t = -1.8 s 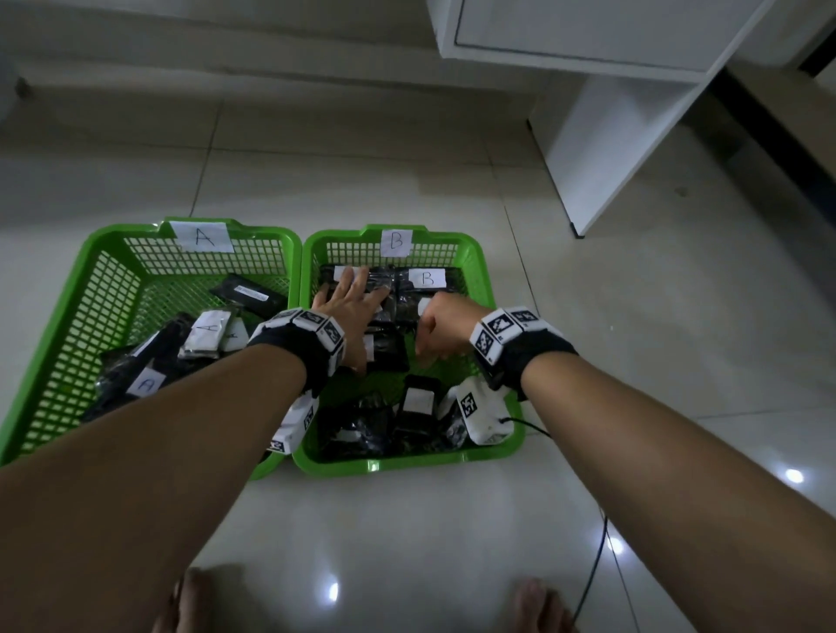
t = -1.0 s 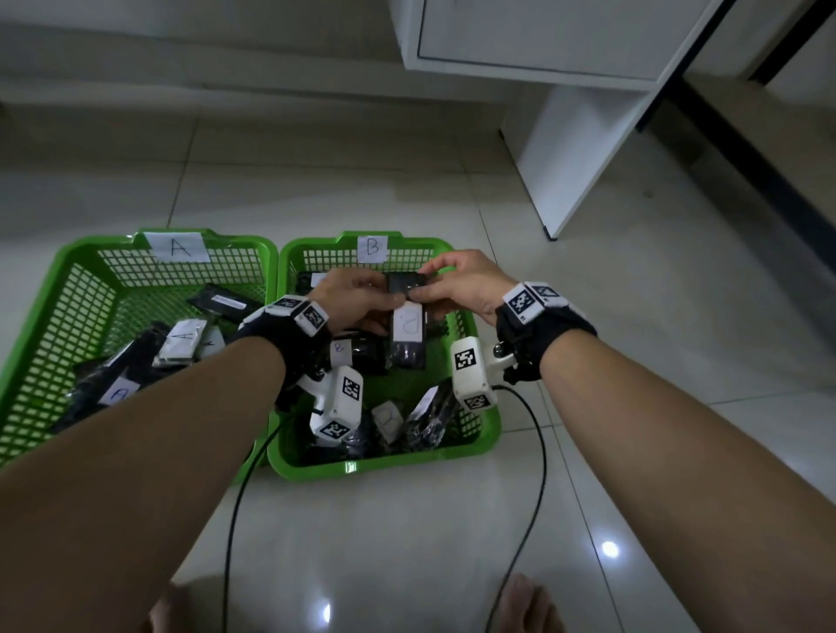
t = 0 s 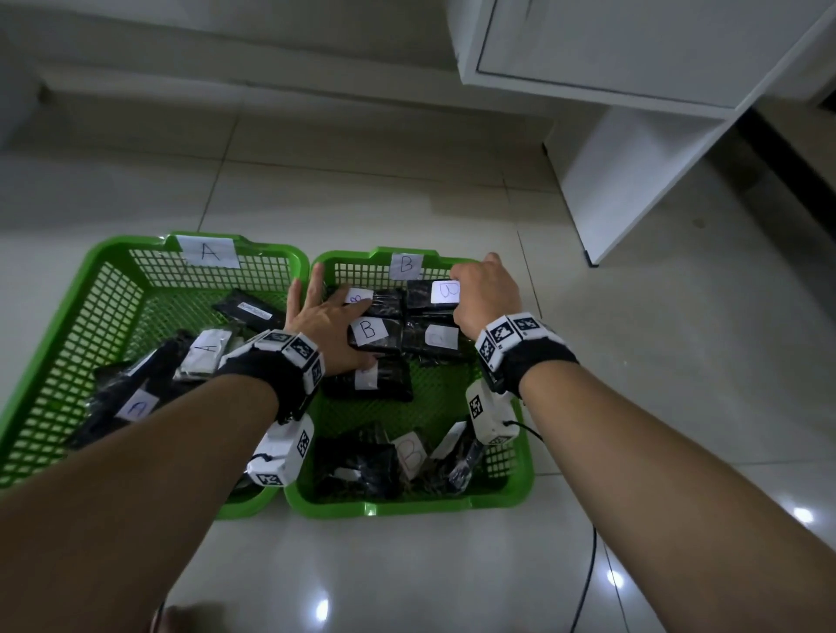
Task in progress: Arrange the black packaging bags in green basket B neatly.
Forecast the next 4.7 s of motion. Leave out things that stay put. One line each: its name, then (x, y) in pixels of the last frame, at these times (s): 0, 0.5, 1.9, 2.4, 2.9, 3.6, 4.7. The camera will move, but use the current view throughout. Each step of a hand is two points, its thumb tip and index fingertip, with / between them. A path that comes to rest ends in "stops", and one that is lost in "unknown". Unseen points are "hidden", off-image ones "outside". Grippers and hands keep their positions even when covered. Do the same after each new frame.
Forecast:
black bag with white B label: (435, 294) (430, 294) hidden hidden (436, 295) (371, 287) (449, 293)
black bag with long white label: (453, 458) (453, 458) (418, 291) (399, 270) (368, 274) (328, 232) (515, 271)
left hand: (378, 359)/(370, 296) (379, 355)/(365, 299) (408, 309)/(399, 290) (380, 302)/(387, 239) (351, 296)/(357, 255) (320, 267)/(306, 224) (438, 316)/(436, 274)
right hand: (472, 303)/(458, 293) (466, 306)/(455, 294) (412, 338)/(438, 282) (424, 301)/(420, 253) (467, 307)/(460, 295) (390, 307)/(393, 282) (521, 301)/(535, 275)

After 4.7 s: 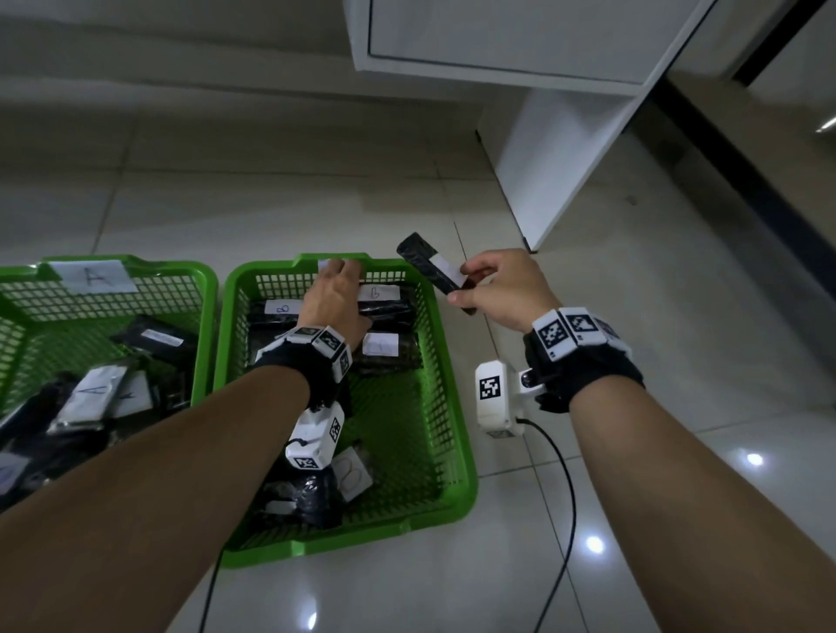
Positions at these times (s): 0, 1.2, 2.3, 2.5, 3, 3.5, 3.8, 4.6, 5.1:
black bag with long white label: (436, 269) (366, 300) (373, 295) stops
small shiny packet with red B label: (351, 472) (351, 472) (367, 426) (375, 382) (364, 300) (354, 293) (372, 293) (318, 297) (315, 294)
small black packet with B label: (299, 463) (299, 463) (306, 422) (307, 415) (262, 290) (256, 307) (276, 300) (275, 308) (269, 307)
left hand: (367, 322)/(361, 277) (280, 356)/(280, 327) (303, 468)/(307, 455) (299, 403)/(296, 394) (235, 295)/(234, 289) (243, 274)/(248, 265) (291, 313)/(288, 283) (274, 329)/(273, 291) (271, 329)/(272, 298)
right hand: (448, 299)/(462, 270) (399, 329)/(391, 322) (367, 441)/(377, 420) (372, 386)/(363, 368) (354, 342)/(354, 289) (349, 325)/(349, 273) (374, 319)/(372, 276) (325, 319)/(315, 274) (326, 314)/(319, 281)

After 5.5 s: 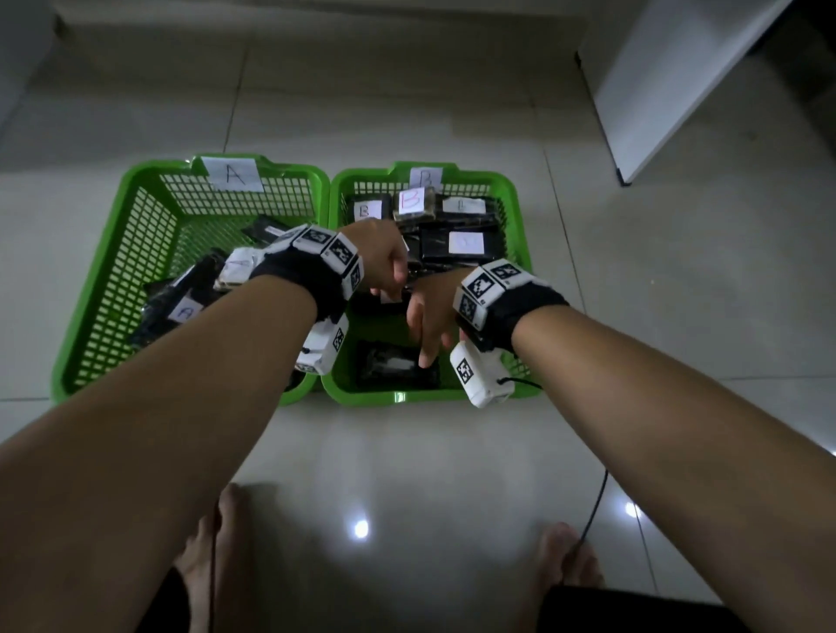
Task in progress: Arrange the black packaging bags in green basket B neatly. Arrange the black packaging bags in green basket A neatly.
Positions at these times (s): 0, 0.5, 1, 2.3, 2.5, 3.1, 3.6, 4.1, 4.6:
black bag with narrow B label: (396, 364) (415, 275) (410, 225) (360, 226) (395, 244) stops
small white packet with A label: (238, 266) (238, 266) (238, 266) (238, 266) (238, 266) (234, 265) (234, 275) (220, 273) (226, 273)
left hand: (396, 297)/(398, 290) (420, 255)/(407, 280) (386, 230)/(395, 200) (188, 189)/(196, 187) (124, 223)/(133, 221) (182, 246)/(196, 235) (176, 257)/(177, 243) outside (153, 272)/(142, 267)
right hand: (422, 362)/(425, 341) (458, 295)/(451, 274) (437, 257)/(440, 208) (322, 236)/(328, 218) (238, 261)/(251, 250) (233, 279)/(242, 260) (230, 297)/(232, 250) (231, 286)/(212, 249) (243, 280)/(230, 252)

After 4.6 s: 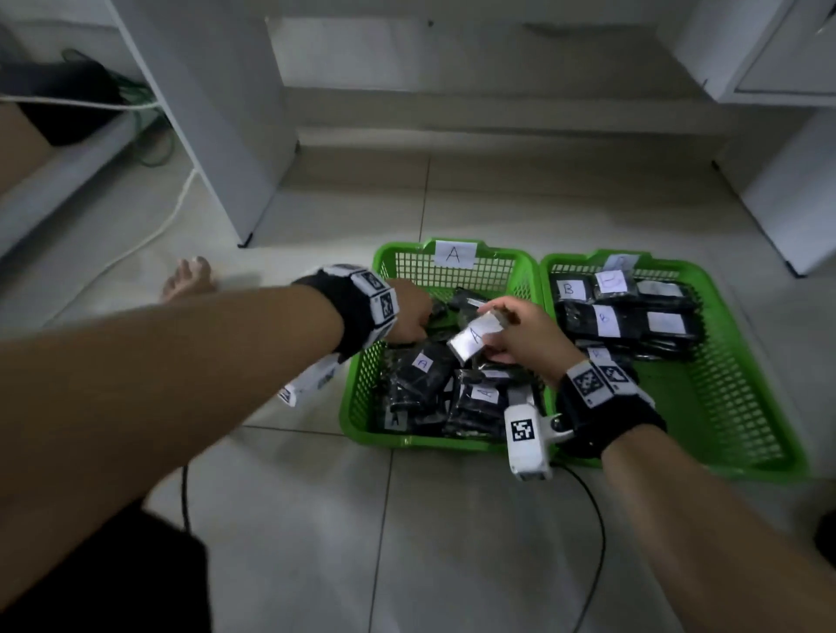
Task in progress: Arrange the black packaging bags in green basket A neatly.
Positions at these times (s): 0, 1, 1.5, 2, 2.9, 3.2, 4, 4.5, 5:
small white packet with A label: (475, 335) (475, 344) (510, 283) (507, 282) (506, 266) (459, 245) (433, 264) (435, 270) (430, 312)
slim black bag with A label: (420, 321) (406, 304) (416, 282) (425, 274) (436, 268) (434, 261) stops
flat black bag with red A label: (470, 303) (470, 303) (470, 303) (470, 303) (470, 303) (470, 303) (499, 277) (519, 259) (514, 258)
left hand: (423, 331)/(407, 326) (380, 318)/(397, 278) (388, 295)/(404, 267) (404, 280)/(415, 275) (420, 265)/(424, 260) (437, 262)/(439, 237) (419, 274)/(410, 260) (421, 290)/(409, 275) (422, 324)/(422, 296)
right hand: (487, 342)/(479, 318) (476, 357)/(486, 336) (523, 290)/(516, 287) (499, 302)/(513, 286) (485, 282)/(504, 274) (447, 267)/(462, 250) (496, 318)/(490, 308) (508, 252)/(510, 262) (514, 262)/(509, 241)

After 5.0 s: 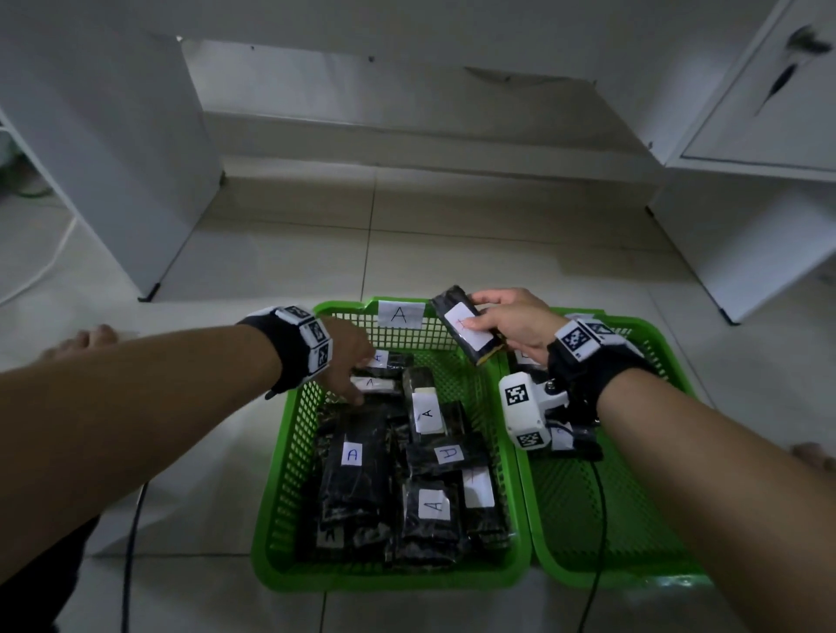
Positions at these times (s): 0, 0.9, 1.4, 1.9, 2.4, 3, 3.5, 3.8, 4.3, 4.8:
flat black bag with red A label: (466, 324) (425, 356) (427, 358) stops
long dark bag with large A label: (425, 407) (425, 407) (425, 407) (425, 407) (431, 379) (450, 326) (430, 366) (370, 376) stops
left hand: (364, 401)/(365, 362) (351, 383)/(370, 359) (351, 380)/(368, 361) (344, 383)/(371, 366) (350, 382)/(367, 368) (369, 405)/(376, 376) (369, 329)/(353, 336) (355, 363)/(355, 343) (355, 393)/(362, 355) (350, 387)/(362, 350)
right hand: (467, 328)/(461, 304) (445, 352)/(440, 344) (439, 361)/(439, 357) (436, 382)/(416, 354) (447, 353)/(459, 343) (482, 341)/(472, 325) (460, 358)/(443, 346) (403, 373)/(408, 373) (432, 375)/(433, 370) (443, 405)/(423, 381)

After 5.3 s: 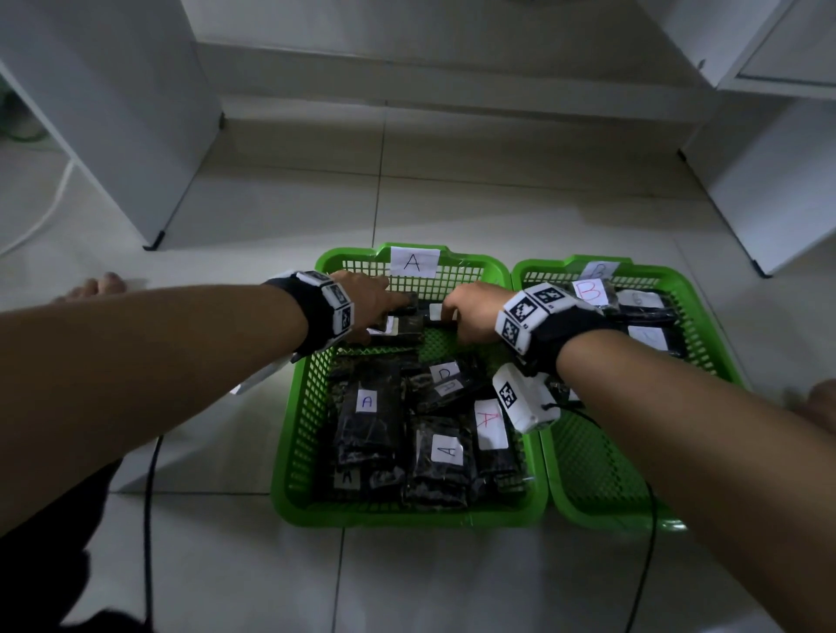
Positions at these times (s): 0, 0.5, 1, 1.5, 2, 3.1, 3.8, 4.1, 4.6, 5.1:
long dark bag with large A label: (389, 328) (397, 348) (386, 339) (386, 339) (386, 339) (386, 339) (386, 339) hidden hidden hidden
black bag with bold B label: (441, 372) (441, 372) (469, 322) (467, 296) (445, 327) (444, 310) (432, 267) (380, 321) (380, 327) (379, 329)
left hand: (369, 338)/(409, 292) (384, 355)/(411, 323) (383, 336)/(431, 319) (374, 338)/(399, 286) (370, 336)/(372, 308) (399, 290)/(381, 303) (428, 242)/(418, 271) (398, 289)/(388, 302) (392, 300)/(384, 311) (392, 301)/(382, 313)
right hand: (463, 331)/(449, 323) (468, 369)/(447, 347) (491, 297)/(494, 313) (461, 322)/(484, 294) (462, 340)/(461, 314) (439, 333)/(468, 308) (410, 291)/(442, 270) (451, 317)/(449, 311) (445, 314)/(439, 304) (451, 331)/(449, 316)

